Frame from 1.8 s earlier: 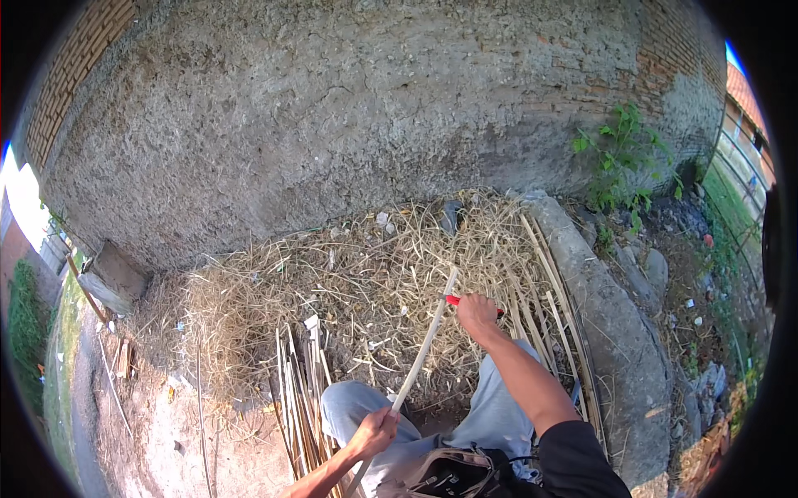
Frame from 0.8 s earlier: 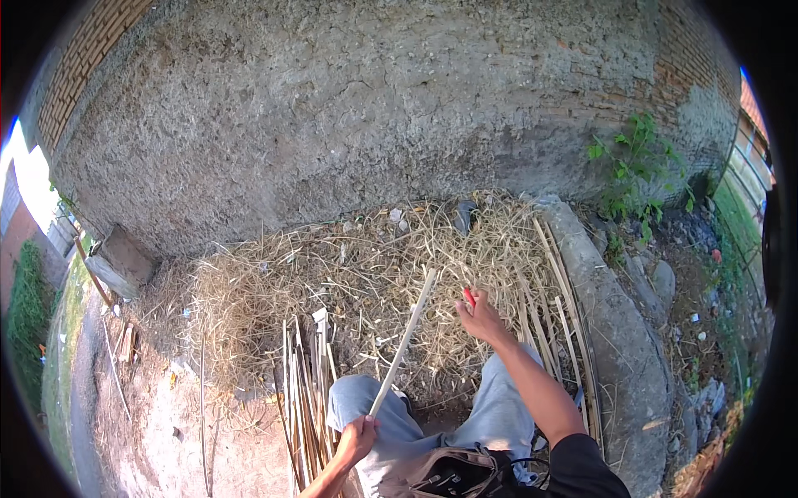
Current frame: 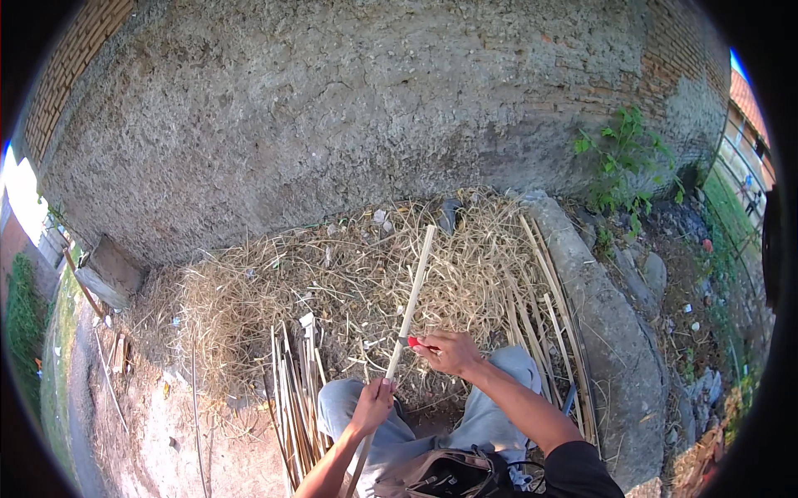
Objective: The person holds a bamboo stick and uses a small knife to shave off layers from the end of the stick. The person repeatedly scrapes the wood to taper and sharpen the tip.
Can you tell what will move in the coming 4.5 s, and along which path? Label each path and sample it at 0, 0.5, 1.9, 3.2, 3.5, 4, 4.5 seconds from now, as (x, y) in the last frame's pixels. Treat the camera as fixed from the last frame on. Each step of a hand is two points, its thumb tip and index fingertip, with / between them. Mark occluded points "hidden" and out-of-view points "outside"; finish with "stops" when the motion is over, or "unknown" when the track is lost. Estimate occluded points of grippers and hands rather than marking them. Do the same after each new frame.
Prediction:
long pale bamboo strip: (395, 357) (393, 378) (386, 380) (401, 369) (395, 393) (379, 421) (338, 426)
red utility knife: (425, 344) (433, 329) (436, 333) (432, 335) (446, 318) (449, 320) (483, 314)
left hand: (387, 380)/(394, 391) (380, 410)/(384, 422) (370, 412)/(378, 423) (390, 402)/(391, 405) (380, 429)/(380, 432) (353, 459)/(356, 461) (317, 463)/(321, 467)
right hand: (418, 351)/(424, 346) (428, 329)/(435, 328) (429, 335)/(435, 329) (424, 337)/(430, 334) (440, 318)/(448, 320) (439, 321)/(445, 321) (478, 313)/(486, 317)

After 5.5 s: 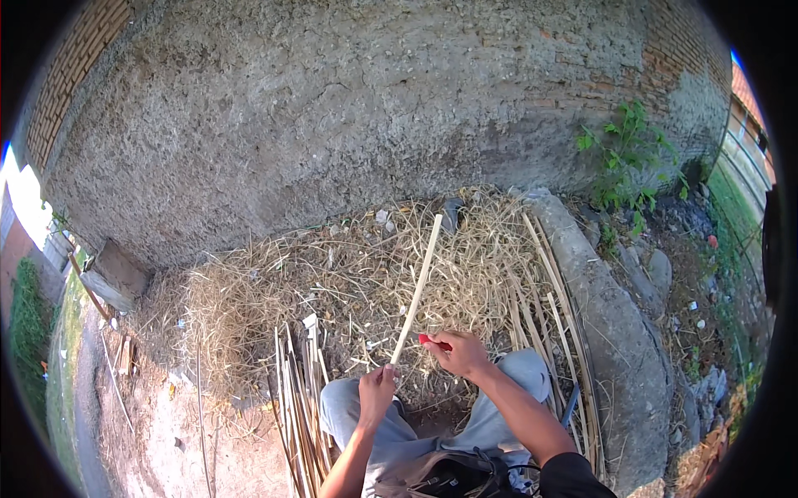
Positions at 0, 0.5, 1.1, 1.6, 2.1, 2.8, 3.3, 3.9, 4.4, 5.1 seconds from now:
long pale bamboo strip: (401, 341) (404, 346) (403, 349) (398, 352) (397, 358) (394, 383) (384, 407) (375, 434) (369, 417) (381, 351)
red utility knife: (435, 342) (431, 343) (428, 344) (426, 347) (426, 343) (432, 333) (430, 333) (440, 325) (491, 294) (507, 290)
left hand: (389, 368)/(394, 374) (392, 368)/(400, 378) (393, 371)/(400, 382) (390, 376)/(390, 383) (387, 387)/(391, 395) (382, 414)/(386, 423) (368, 440)/(370, 449) (352, 468)/(358, 475) (339, 450)/(349, 453) (372, 368)/(363, 361)
right hand: (428, 346)/(434, 343) (424, 347)/(431, 344) (420, 348)/(427, 345) (421, 350)/(429, 346) (420, 346)/(428, 345) (426, 336)/(432, 333) (424, 336)/(430, 334) (434, 323)/(440, 322) (483, 294)/(490, 294) (501, 269)/(494, 272)

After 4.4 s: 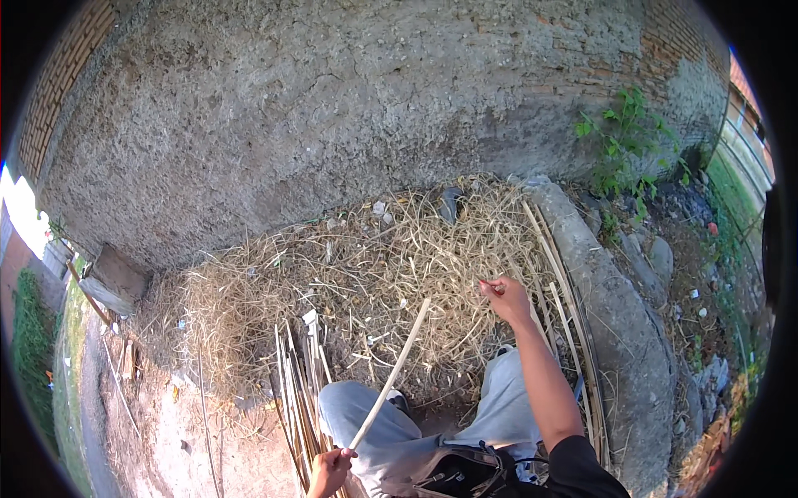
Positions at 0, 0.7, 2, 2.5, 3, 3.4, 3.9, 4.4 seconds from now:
long pale bamboo strip: (372, 416) (381, 349) (376, 352) (373, 353) stops
red utility knife: (493, 288) (509, 283) (500, 286) stops
left hand: (342, 451)/(353, 453) (373, 367)/(364, 360) (370, 358)/(362, 363) stops
right hand: (484, 287)/(491, 287) (502, 262)/(496, 265) (493, 268)/(487, 264) (494, 270)/(488, 267) stops

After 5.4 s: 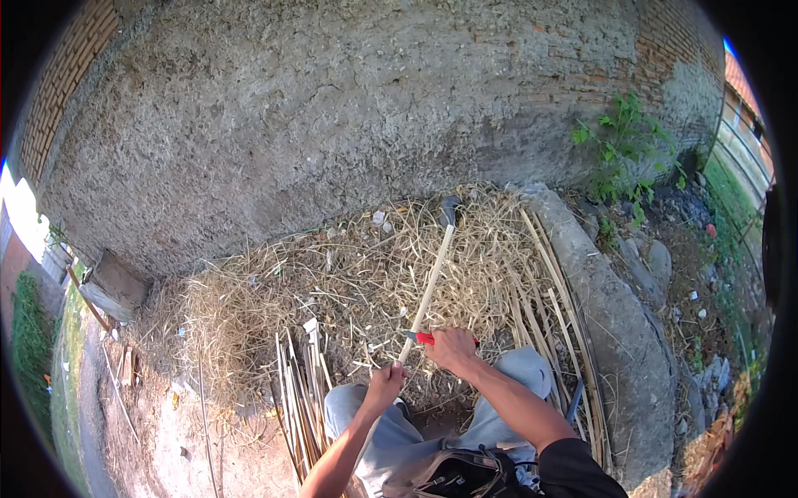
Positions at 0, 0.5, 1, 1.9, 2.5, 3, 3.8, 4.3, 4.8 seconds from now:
long pale bamboo strip: (408, 345) (408, 353) (401, 366) (411, 359) (407, 364) (403, 378) (394, 418) (388, 438) (360, 420)
red utility knife: (436, 339) (438, 339) (441, 346) (442, 346) (439, 340) (441, 336) (456, 331) (464, 334) (444, 327)
left hand: (400, 364)/(405, 380) (402, 367)/(403, 382) (393, 382)/(399, 399) (406, 374)/(408, 385) (403, 379)/(405, 389) (398, 395)/(398, 402) (378, 449)/(380, 453) (368, 470)/(370, 478) (350, 448)/(353, 457)
right hand: (430, 343)/(437, 340) (433, 340)/(439, 339) (431, 346)/(436, 341) (436, 346)/(440, 347) (433, 341)/(435, 342) (436, 336)/(439, 337) (450, 328)/(451, 331) (459, 330)/(459, 331) (435, 330)/(445, 333)

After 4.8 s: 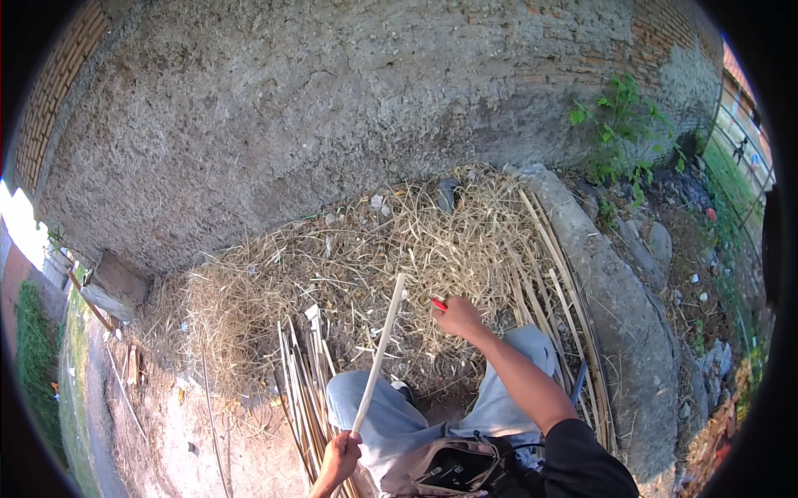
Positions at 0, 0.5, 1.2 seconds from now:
long pale bamboo strip: (364, 406) (402, 344) (409, 345)
red utility knife: (446, 309) (444, 328) (438, 338)
left hand: (355, 434)/(359, 444) (390, 372)/(395, 382) (404, 365)/(410, 371)
right hand: (437, 311)/(448, 315) (434, 332)/(438, 329) (432, 342)/(437, 339)

